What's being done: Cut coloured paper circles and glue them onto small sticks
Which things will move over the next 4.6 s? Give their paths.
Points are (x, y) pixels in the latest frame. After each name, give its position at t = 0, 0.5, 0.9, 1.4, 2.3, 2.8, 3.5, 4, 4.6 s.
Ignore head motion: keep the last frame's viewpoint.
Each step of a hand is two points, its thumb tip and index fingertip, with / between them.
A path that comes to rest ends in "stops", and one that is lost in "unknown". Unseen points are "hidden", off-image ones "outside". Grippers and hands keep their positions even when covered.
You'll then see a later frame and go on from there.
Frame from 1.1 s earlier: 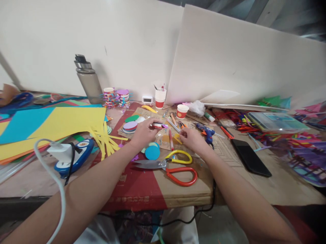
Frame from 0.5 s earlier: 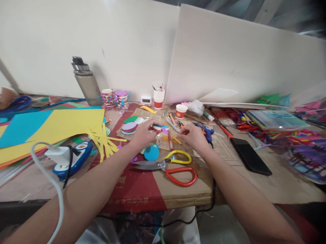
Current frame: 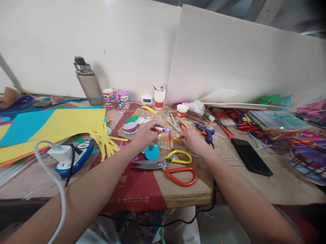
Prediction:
layered paper circle piece with purple tabs: (161, 129) (162, 128) (161, 128) (165, 132) stops
short yellow paper strip: (177, 140) (177, 140) (179, 139) (180, 131) (180, 128) (175, 129) hidden hidden hidden
left hand: (157, 132)/(163, 127) (157, 132)/(163, 128) (158, 132)/(164, 128) (163, 134)/(166, 132) (165, 134)/(166, 130) (166, 136)/(167, 133) stops
right hand: (182, 139)/(180, 141) (181, 139)/(181, 138) (179, 135)/(179, 138) (179, 129)/(182, 131) (182, 128)/(182, 128) (179, 130)/(175, 130) (177, 132)/(174, 133) (176, 133)/(173, 132) (176, 134)/(171, 129)

